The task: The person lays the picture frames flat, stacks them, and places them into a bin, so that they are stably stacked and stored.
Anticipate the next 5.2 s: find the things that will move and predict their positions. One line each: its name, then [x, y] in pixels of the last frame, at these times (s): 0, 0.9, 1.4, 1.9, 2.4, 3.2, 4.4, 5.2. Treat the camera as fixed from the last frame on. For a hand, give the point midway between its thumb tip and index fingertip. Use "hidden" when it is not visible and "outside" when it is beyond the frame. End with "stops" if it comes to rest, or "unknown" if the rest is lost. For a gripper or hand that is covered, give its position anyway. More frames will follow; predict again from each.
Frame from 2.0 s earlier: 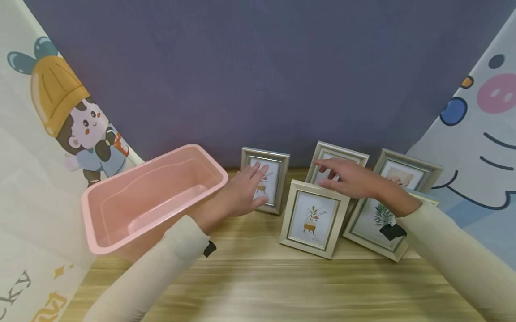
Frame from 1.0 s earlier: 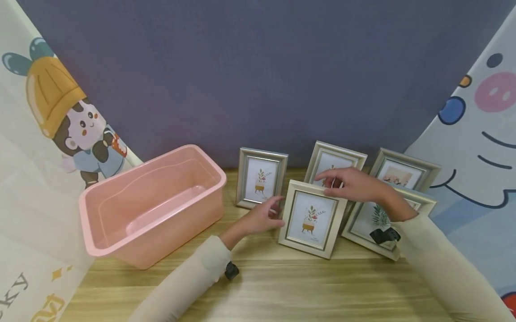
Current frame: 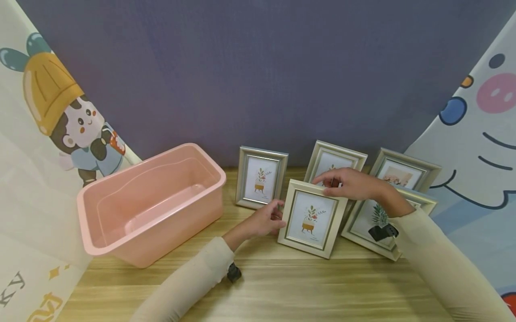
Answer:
cream picture frame with deer print: [311, 219] [309, 215] [303, 219] [293, 228] [286, 235] [287, 232] [290, 226] [290, 227]
left hand: [289, 216] [286, 207] [282, 204] [278, 205] [274, 208] [266, 208] [256, 208] [257, 208]
right hand: [320, 189] [323, 183] [326, 188] [322, 199] [316, 213] [318, 213] [325, 212] [325, 212]

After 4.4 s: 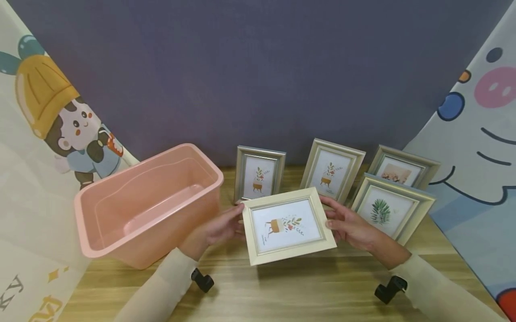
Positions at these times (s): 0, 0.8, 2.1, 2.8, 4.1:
cream picture frame with deer print: [288, 225] [288, 226] [289, 224] [286, 227] [279, 248]
left hand: [254, 207] [255, 208] [251, 203] [251, 210] [249, 227]
right hand: [323, 211] [324, 211] [324, 211] [322, 212] [313, 237]

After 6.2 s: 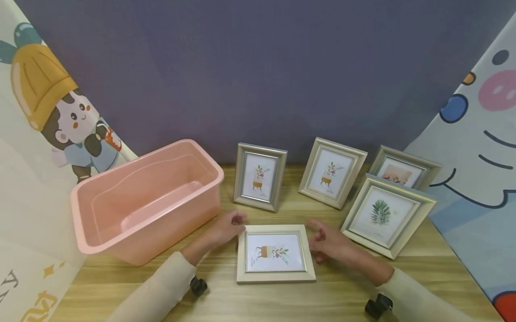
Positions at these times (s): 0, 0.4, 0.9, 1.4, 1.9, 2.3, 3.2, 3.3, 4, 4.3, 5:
silver picture frame with deer print: [260, 176] [260, 176] [260, 176] [260, 176] [260, 176] [261, 177] [260, 179] [261, 180] [266, 176] [270, 178] [274, 187]
left hand: [248, 224] [246, 208] [242, 190] [240, 179] [237, 177] [237, 176] [238, 180] [238, 180] [241, 178] [245, 179] [247, 182]
right hand: [310, 236] [309, 216] [305, 198] [302, 184] [296, 167] [292, 160] [287, 162] [288, 162] [295, 159] [300, 160] [306, 169]

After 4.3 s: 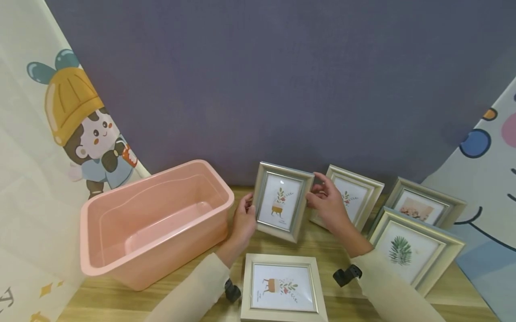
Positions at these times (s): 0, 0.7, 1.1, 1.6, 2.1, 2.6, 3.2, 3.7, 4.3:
silver picture frame with deer print: [281, 201] [286, 212] [288, 222] [291, 241] [295, 242] [293, 252] [291, 256] [293, 250] [293, 250]
left hand: [255, 201] [258, 204] [259, 210] [264, 218] [271, 215] [276, 220] [277, 222] [266, 219] [252, 224]
right hand: [313, 184] [320, 194] [321, 205] [330, 220] [335, 222] [327, 226] [326, 232] [330, 230] [332, 231]

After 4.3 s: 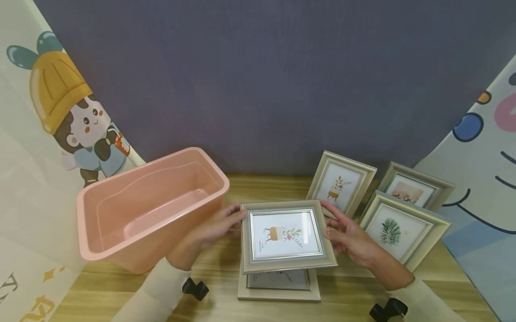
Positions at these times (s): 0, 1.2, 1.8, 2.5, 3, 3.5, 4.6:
silver picture frame with deer print: [287, 235] [288, 233] [288, 233] [286, 235] [284, 241] [282, 248] [280, 263]
left hand: [247, 211] [254, 209] [250, 209] [250, 209] [250, 217] [250, 223] [250, 238]
right hand: [325, 216] [329, 216] [328, 217] [326, 220] [322, 226] [319, 236] [315, 251]

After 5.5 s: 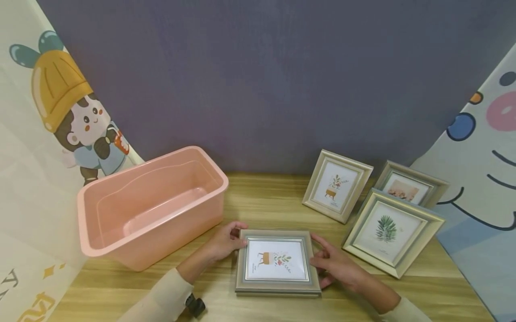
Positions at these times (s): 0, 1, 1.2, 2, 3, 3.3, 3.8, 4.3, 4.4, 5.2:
left hand: [250, 238] [268, 219] [276, 220] [321, 226] [361, 223] [363, 220] [364, 219] stops
right hand: [313, 249] [325, 230] [328, 224] [377, 201] [431, 202] [433, 210] [430, 212] unknown

